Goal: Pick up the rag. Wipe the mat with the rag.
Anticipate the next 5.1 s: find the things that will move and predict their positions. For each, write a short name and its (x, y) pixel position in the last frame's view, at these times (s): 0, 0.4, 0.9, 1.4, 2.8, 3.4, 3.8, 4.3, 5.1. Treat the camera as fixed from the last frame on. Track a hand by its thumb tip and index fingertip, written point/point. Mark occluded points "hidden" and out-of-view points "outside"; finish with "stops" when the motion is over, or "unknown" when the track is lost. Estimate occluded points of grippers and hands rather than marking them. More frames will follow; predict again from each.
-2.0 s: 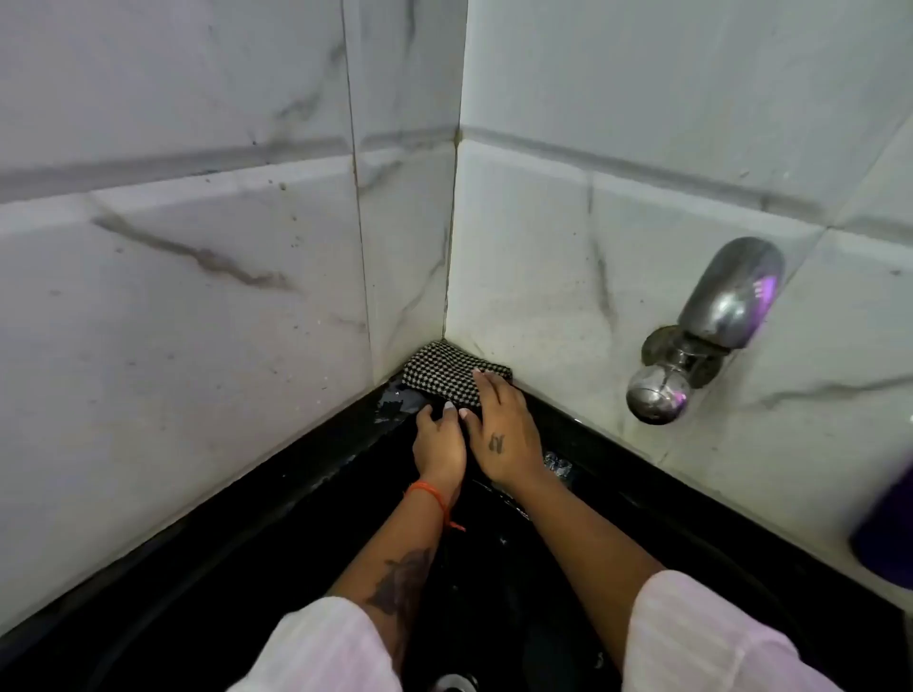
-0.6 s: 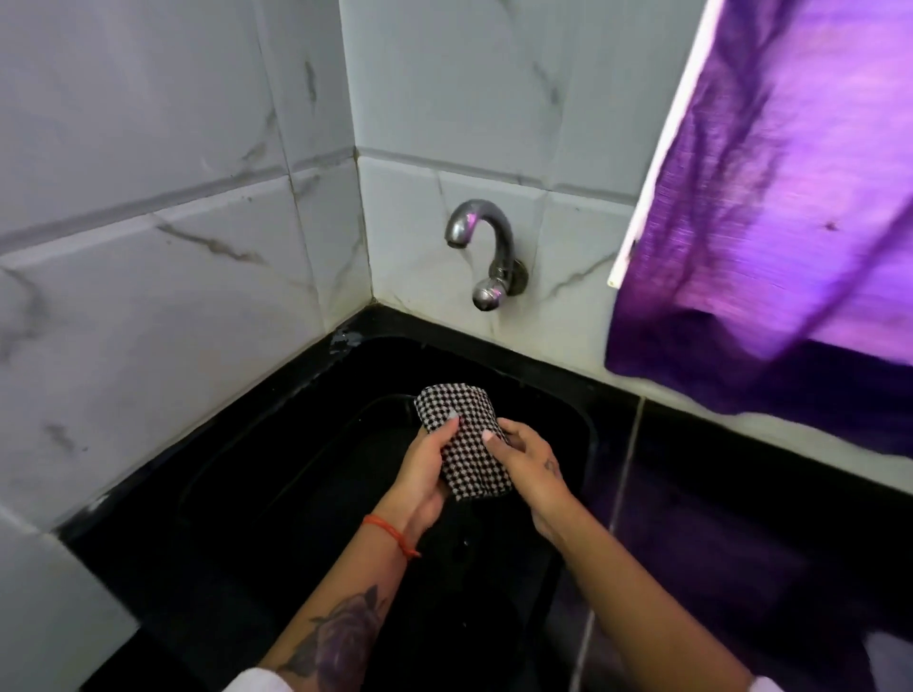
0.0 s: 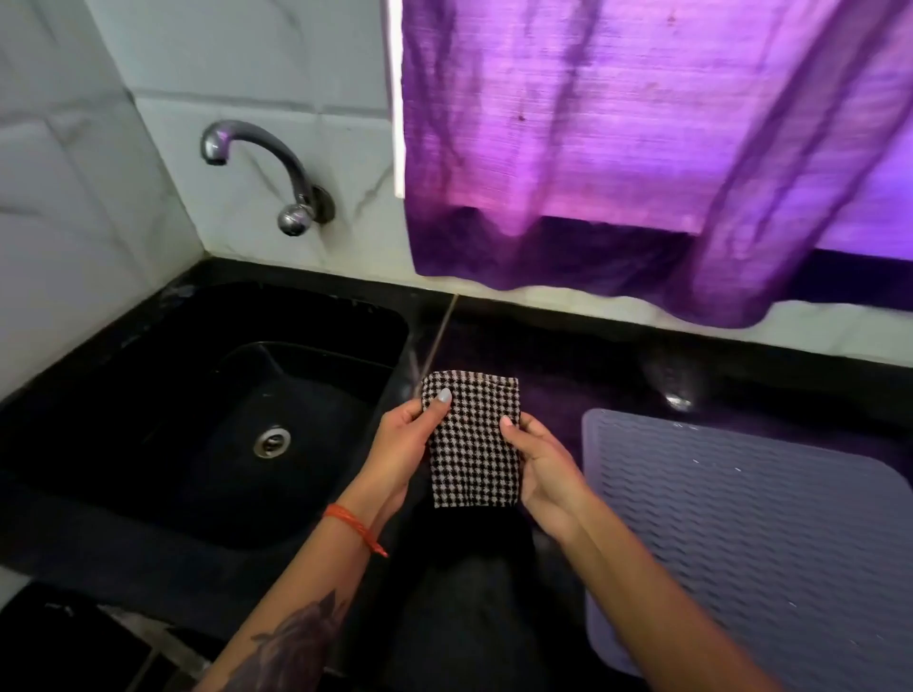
black and white checkered rag: (474, 438) (634, 528) (739, 530) (900, 573) (895, 502) outside (876, 484) (817, 468) (821, 465)
left hand: (449, 395)/(463, 403) (619, 479)/(635, 485) (742, 520)/(732, 514) (591, 484)/(587, 455) (593, 488)/(562, 448) stops
right hand: (496, 422)/(485, 414) (660, 502)/(641, 495) (703, 572)/(774, 488) (885, 574)/(892, 557) (909, 518)/outside outside (903, 514)/(898, 465) (855, 505)/(833, 453) (833, 480)/(831, 440)

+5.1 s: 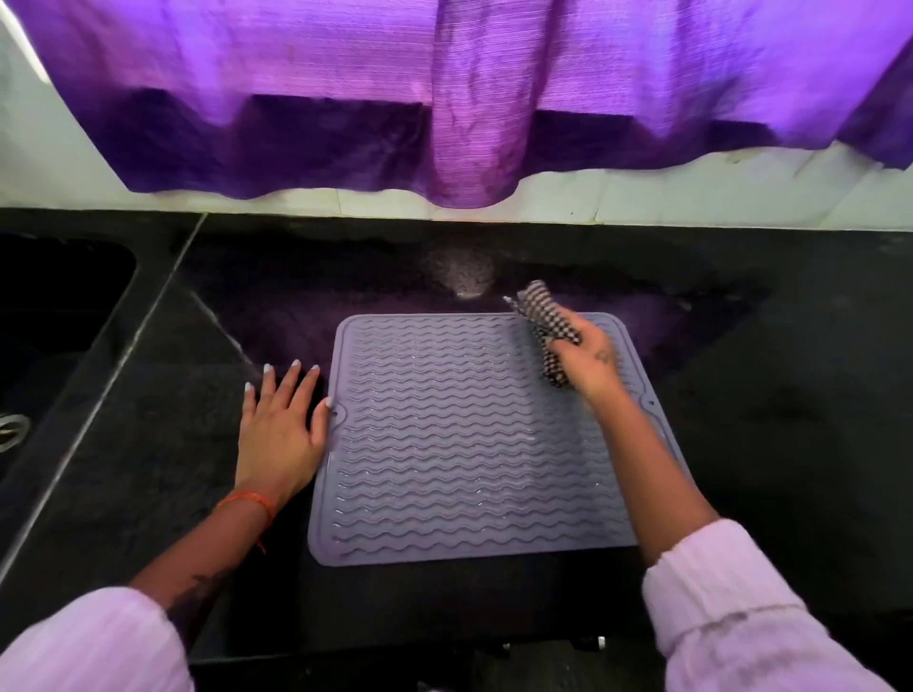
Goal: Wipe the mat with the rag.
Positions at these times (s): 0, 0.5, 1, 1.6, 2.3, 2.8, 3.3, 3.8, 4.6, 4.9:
black and white checkered rag: (548, 328) (541, 317) (525, 315) (505, 324) (455, 325) (406, 326) (388, 318) (381, 309) (342, 360) (350, 336)
right hand: (554, 340)/(556, 303) (565, 335)/(556, 297) (547, 336)/(521, 303) (506, 346)/(509, 315) (464, 341)/(466, 310) (419, 354)/(420, 321) (401, 345)/(405, 300) (405, 337)/(394, 293) (369, 370)/(320, 356) (392, 348)/(343, 321)

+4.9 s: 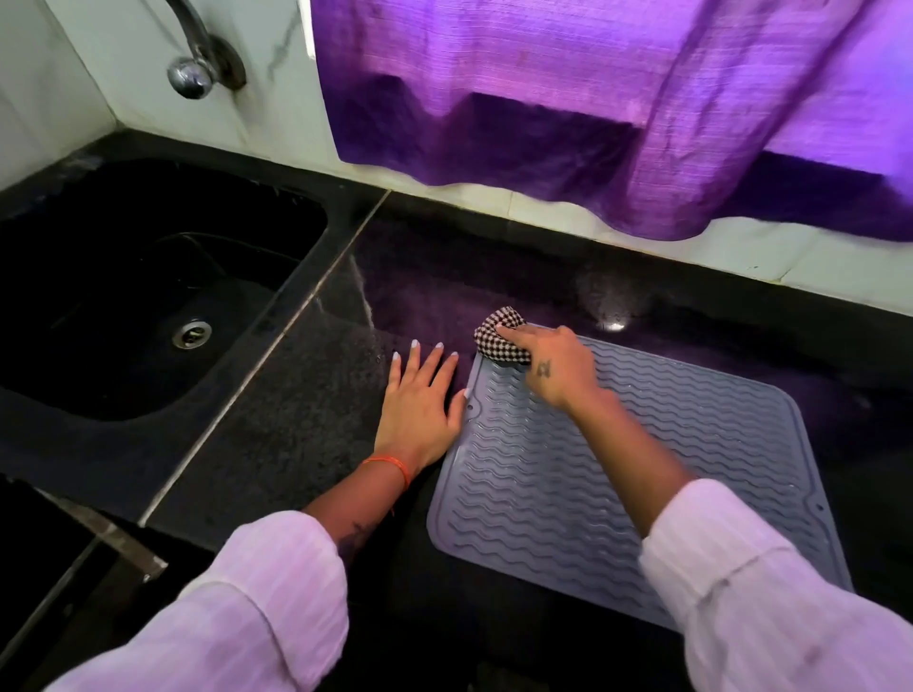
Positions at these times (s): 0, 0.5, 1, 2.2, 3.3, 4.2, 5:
black and white checkered rag: (501, 337) (485, 378) (494, 341) (563, 361) (524, 366) (491, 395) (494, 443)
left hand: (466, 388)/(453, 351) (461, 397)/(454, 344) (460, 395)/(454, 343) (456, 397)/(452, 340) (457, 399)/(449, 339) (451, 389)/(451, 342) (460, 388)/(427, 343)
right hand: (538, 359)/(498, 320) (513, 406)/(474, 365) (523, 359)/(486, 324) (567, 359)/(558, 339) (521, 352)/(534, 335) (523, 405)/(491, 373) (520, 458)/(483, 424)

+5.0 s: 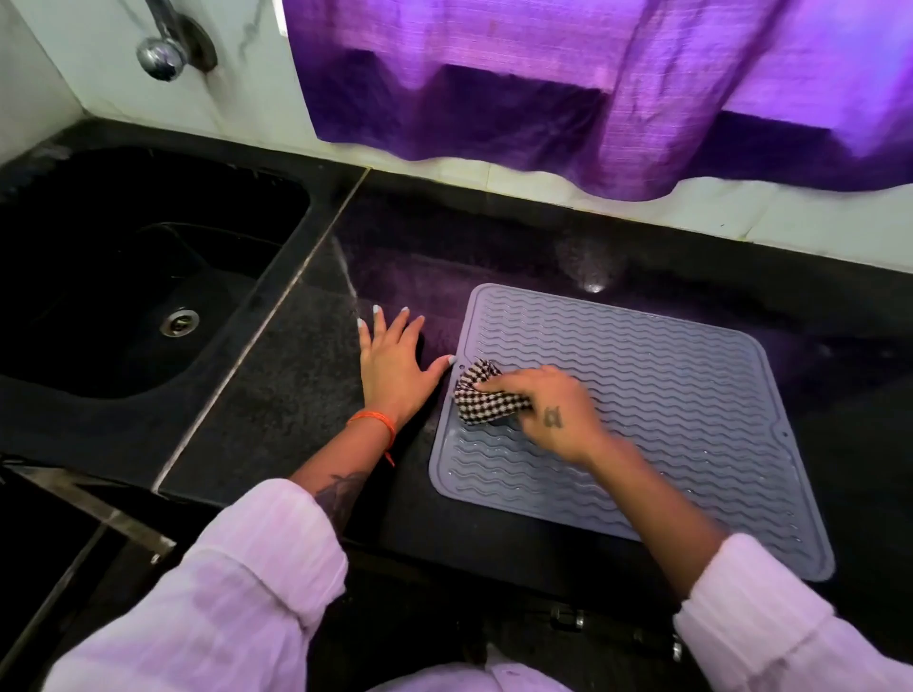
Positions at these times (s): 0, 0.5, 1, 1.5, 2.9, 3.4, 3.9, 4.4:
black and white checkered rag: (486, 395) (468, 395) (476, 378) (495, 389) (592, 407) (553, 353) (491, 288) (483, 313)
right hand: (512, 407)/(475, 378) (498, 418)/(462, 381) (491, 402)/(471, 358) (520, 407)/(488, 367) (606, 381)/(577, 382) (545, 351)/(557, 327) (499, 294)/(508, 269) (497, 327)/(490, 296)

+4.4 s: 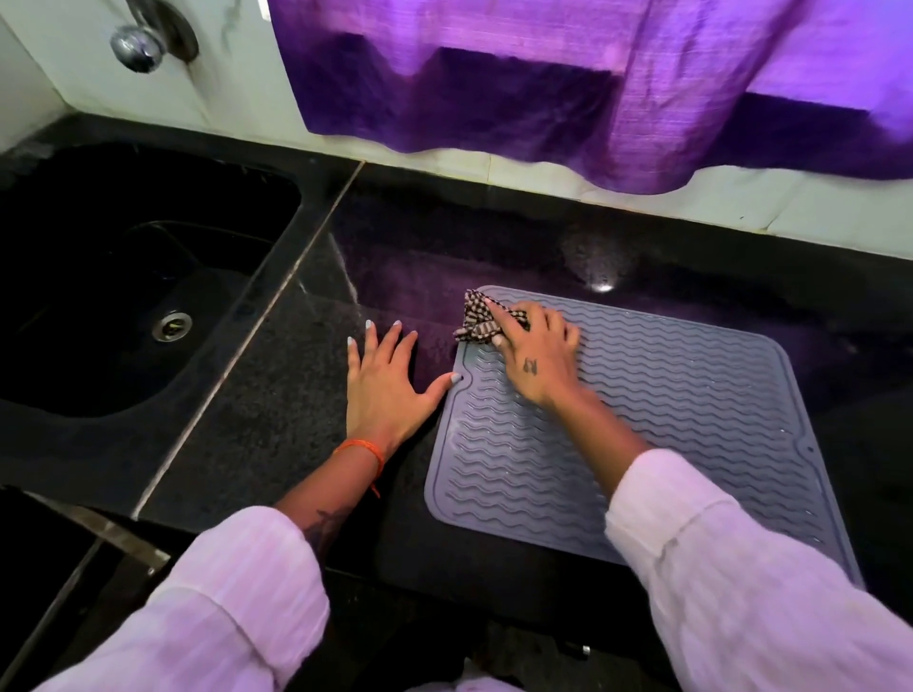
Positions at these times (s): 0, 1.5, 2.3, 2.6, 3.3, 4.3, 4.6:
black and white checkered rag: (484, 318) (453, 432) (442, 493) (450, 528) (634, 471) (604, 456) (607, 449)
left hand: (454, 369)/(408, 326) (427, 351)/(410, 326) (431, 354)/(411, 330) (433, 357)/(410, 332) (472, 361)/(451, 324) (528, 377)/(505, 331) (538, 383)/(508, 332)
right hand: (498, 334)/(491, 299) (477, 448)/(455, 407) (470, 505)/(444, 467) (480, 533)/(451, 497) (638, 448)/(631, 443) (598, 482)/(607, 431) (613, 480)/(621, 428)

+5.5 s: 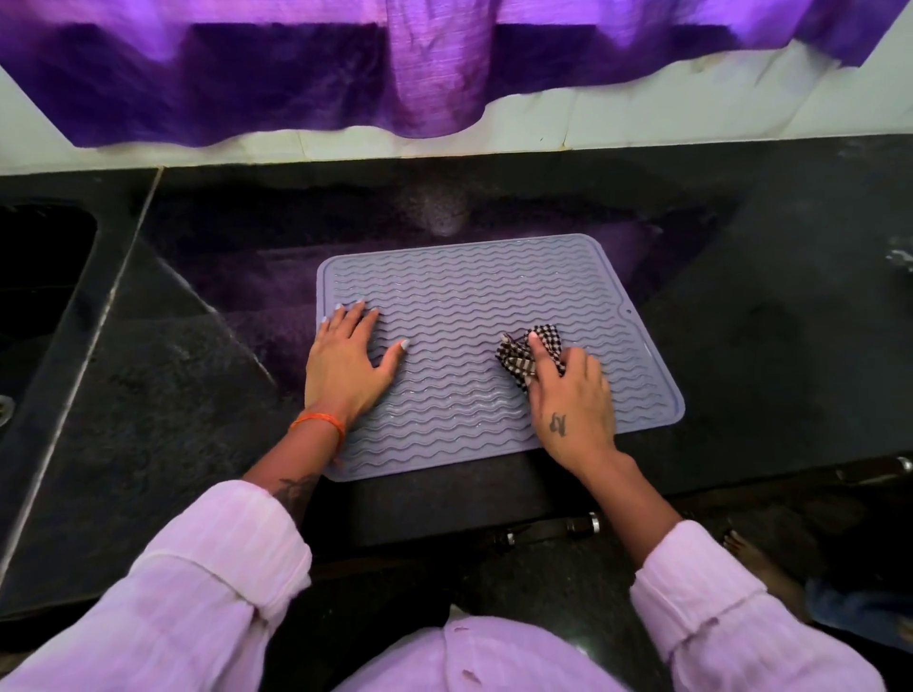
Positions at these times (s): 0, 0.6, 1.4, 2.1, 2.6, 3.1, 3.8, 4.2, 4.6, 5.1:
black and white checkered rag: (529, 355) (552, 354) (576, 354) (594, 345) (629, 341) (712, 312) (712, 324) (695, 332) (628, 343) (555, 351)
left hand: (400, 336)/(373, 301) (401, 335)/(373, 310) (420, 334)/(386, 300) stops
right hand: (533, 381)/(536, 337) (559, 383)/(559, 345) (589, 367)/(590, 332) (615, 360)/(609, 322) (641, 364)/(649, 330) (716, 311)/(709, 296) (743, 302)/(700, 299) (687, 319)/(679, 317) (616, 358)/(651, 327) (559, 363)/(570, 321)

